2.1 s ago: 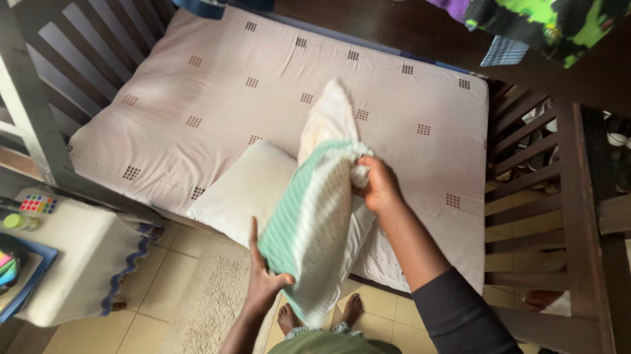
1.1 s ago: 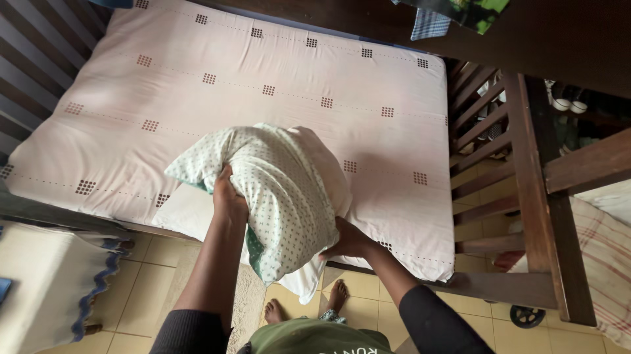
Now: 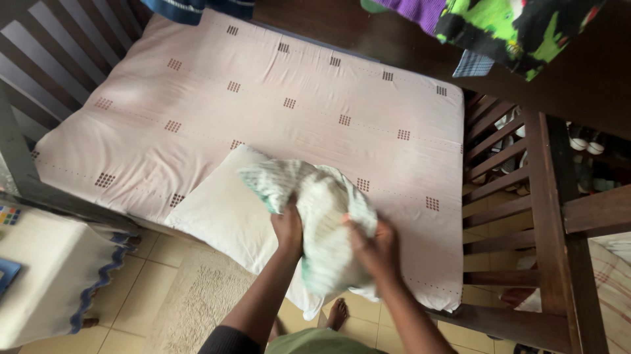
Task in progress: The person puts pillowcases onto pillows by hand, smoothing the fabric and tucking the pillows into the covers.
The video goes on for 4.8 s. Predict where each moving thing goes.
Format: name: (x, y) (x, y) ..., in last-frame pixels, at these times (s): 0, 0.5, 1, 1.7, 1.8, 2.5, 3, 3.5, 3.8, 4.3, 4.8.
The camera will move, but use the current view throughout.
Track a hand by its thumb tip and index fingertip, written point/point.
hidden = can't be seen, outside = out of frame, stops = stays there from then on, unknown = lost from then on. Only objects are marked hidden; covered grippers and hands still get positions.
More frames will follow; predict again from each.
green and white dotted pillowcase: (320, 221) (337, 261) (269, 231) (240, 258) (232, 246) (278, 219) (348, 226) outside outside outside outside
stained cream pillow: (330, 231) (358, 266) (330, 210) (300, 222) stops
left hand: (293, 199)/(292, 196) (340, 213)/(339, 202) (268, 182)/(277, 170) (207, 240)/(216, 230) (168, 228)/(186, 220) (105, 200)/(129, 180) (338, 226)/(342, 233) outside outside outside outside
right hand: (347, 227)/(355, 231) (357, 169)/(349, 170) (317, 241)/(320, 224) (250, 217)/(236, 223) (237, 225)/(233, 228) (355, 236)/(371, 233) (449, 291)/(458, 280) outside outside outside outside

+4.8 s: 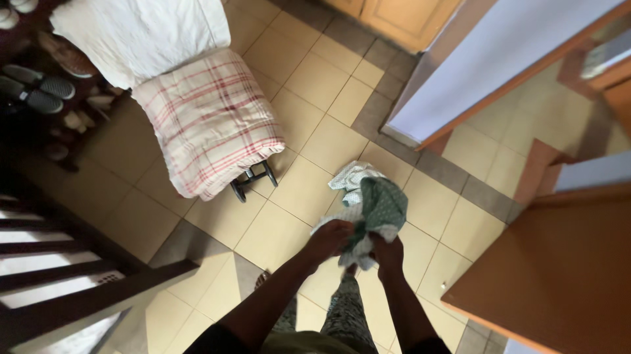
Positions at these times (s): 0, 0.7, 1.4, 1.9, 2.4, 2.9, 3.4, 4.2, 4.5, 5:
green and white dotted pillowcase: (373, 218) (353, 203) (353, 203) (353, 203) (353, 203) (353, 203) hidden hidden hidden hidden
white pillowcase: (153, 34) (153, 34) (153, 34) (153, 34) (153, 34) (153, 34) (191, 10) (204, 100) (201, 115) (183, 125)
white pillowcase with embroidered edge: hidden hidden hidden hidden hidden hidden hidden (195, 28) (214, 34) outside
left hand: (344, 233)/(349, 227) (373, 215)/(371, 209) (270, 290)/(262, 275) outside (168, 273)/(166, 254) (196, 64)/(193, 59) (187, 59)/(188, 58) (171, 67)/(179, 70) (167, 73)/(176, 81) (140, 72)/(153, 77)
right hand: (370, 236)/(373, 230) (380, 202)/(374, 201) (262, 266)/(256, 265) outside (161, 242)/(165, 245) (229, 9)/(233, 10) outside outside outside/(263, 7) outside

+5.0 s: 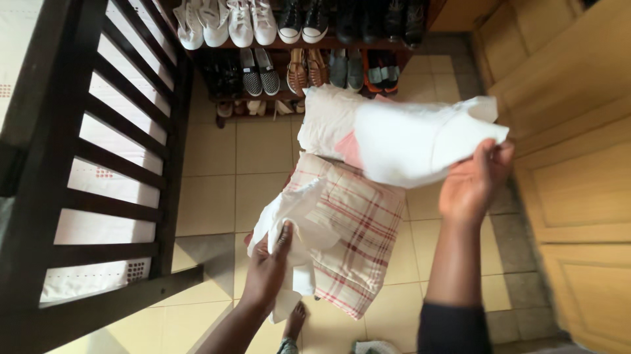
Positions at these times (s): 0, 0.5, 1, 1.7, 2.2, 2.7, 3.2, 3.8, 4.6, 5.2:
white pillowcase: (296, 231) (197, 287) outside (88, 232) (121, 212) stops
white pillowcase with embroidered edge: (424, 141) (150, 317) outside outside outside outside outside outside outside outside
left hand: (288, 229)/(299, 226) outside/(157, 330) outside outside outside outside outside outside outside outside
right hand: (488, 147)/(488, 142) (160, 331)/(159, 322) outside outside outside outside outside outside outside outside

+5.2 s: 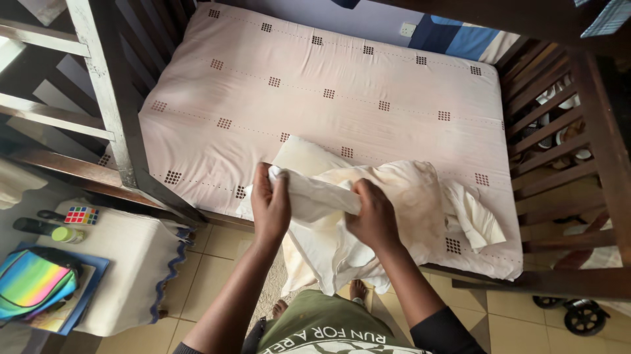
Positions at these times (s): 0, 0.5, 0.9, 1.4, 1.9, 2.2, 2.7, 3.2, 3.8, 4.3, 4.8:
stained cream pillow: (385, 216) (385, 216) (385, 216) (385, 216) (385, 216) (385, 216) (385, 216) (365, 209) (385, 214) (388, 218) (378, 217)
white pillowcase with embroidered edge: (320, 224) (297, 218) (285, 137) (285, 166) (258, 109) (274, 163) (298, 168) (291, 174) (305, 158) (331, 181) (324, 178)
left hand: (284, 171)/(283, 165) (235, 180)/(220, 170) (143, 80)/(141, 93) (171, 130)/(178, 130) (111, 139)/(117, 120) (225, 205)/(227, 210) (257, 209)/(259, 206) (246, 221)/(249, 216) (319, 187)/(320, 183) (343, 258)/(350, 244) (327, 246)/(320, 242)
right hand: (343, 211)/(353, 194) (391, 184)/(382, 190) (397, 89)/(402, 76) (375, 121)/(369, 119) (390, 94)/(384, 74) (372, 153)/(364, 163) (320, 250)/(308, 234) (340, 223)/(328, 205) (387, 202)/(377, 185) (353, 178)/(350, 172) (350, 154)/(352, 153)

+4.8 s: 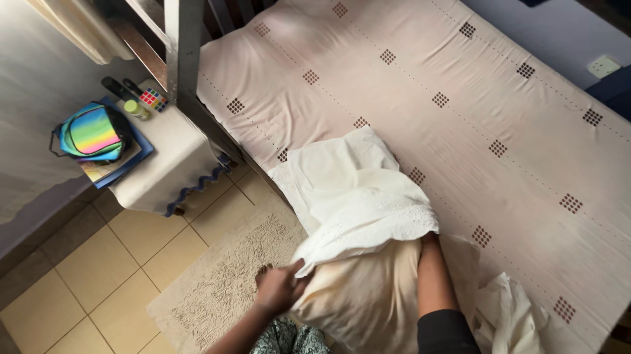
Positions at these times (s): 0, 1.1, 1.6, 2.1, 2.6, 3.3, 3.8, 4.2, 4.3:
stained cream pillow: (375, 290) (386, 244) (380, 249) (385, 245) (511, 246) (380, 266) (324, 241) (314, 222) (315, 215)
white pillowcase with embroidered edge: (355, 205) (337, 217) (306, 191) (311, 182) (355, 126) (321, 162) (287, 178) (293, 163) (292, 162)
left hand: (307, 274)/(305, 263) (349, 297)/(368, 270) (321, 250)/(318, 253) (334, 208)/(326, 198) (346, 192)/(346, 176) (297, 205)/(291, 204) (310, 242)/(305, 220) (294, 205)/(290, 197) (295, 196)/(293, 191)
right hand: (404, 196)/(410, 194) (339, 204)/(340, 195) (351, 238)/(359, 219) (376, 246)/(397, 233) (420, 260)/(415, 265) (329, 254)/(340, 237) (352, 261)/(365, 246) (353, 262)/(355, 251) (358, 261)/(361, 249)

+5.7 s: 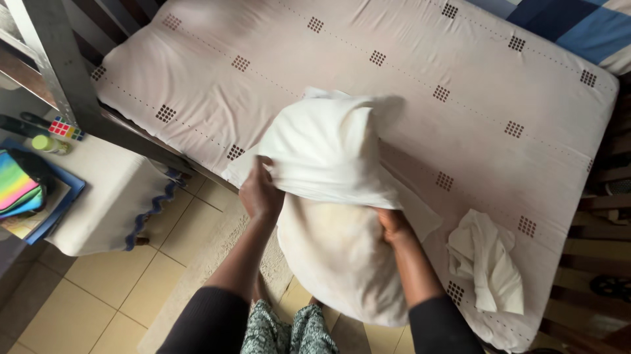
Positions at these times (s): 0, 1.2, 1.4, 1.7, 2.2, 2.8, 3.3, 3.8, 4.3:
stained cream pillow: (335, 231) (348, 229) (347, 232) (349, 236) (340, 237) (323, 241) (343, 256) (312, 273) (307, 201)
white pillowcase with embroidered edge: (325, 149) (325, 156) (327, 157) (332, 154) (348, 139) (352, 143) (372, 145) (322, 134) (291, 286)
left hand: (270, 179)/(273, 166) (274, 212)/(271, 215) (278, 220)/(276, 225) (282, 199)/(295, 202) (313, 185)/(331, 188) (245, 150)/(253, 142) (293, 158)/(287, 171) (304, 138)/(312, 154) (319, 144)/(328, 158)
right hand: (368, 200)/(370, 198) (391, 190)/(396, 184) (396, 189)/(398, 186) (413, 195)/(408, 197) (396, 205)/(399, 207) (429, 231)/(414, 212) (431, 219)/(433, 214) (405, 270)/(408, 258) (382, 304)/(386, 292)

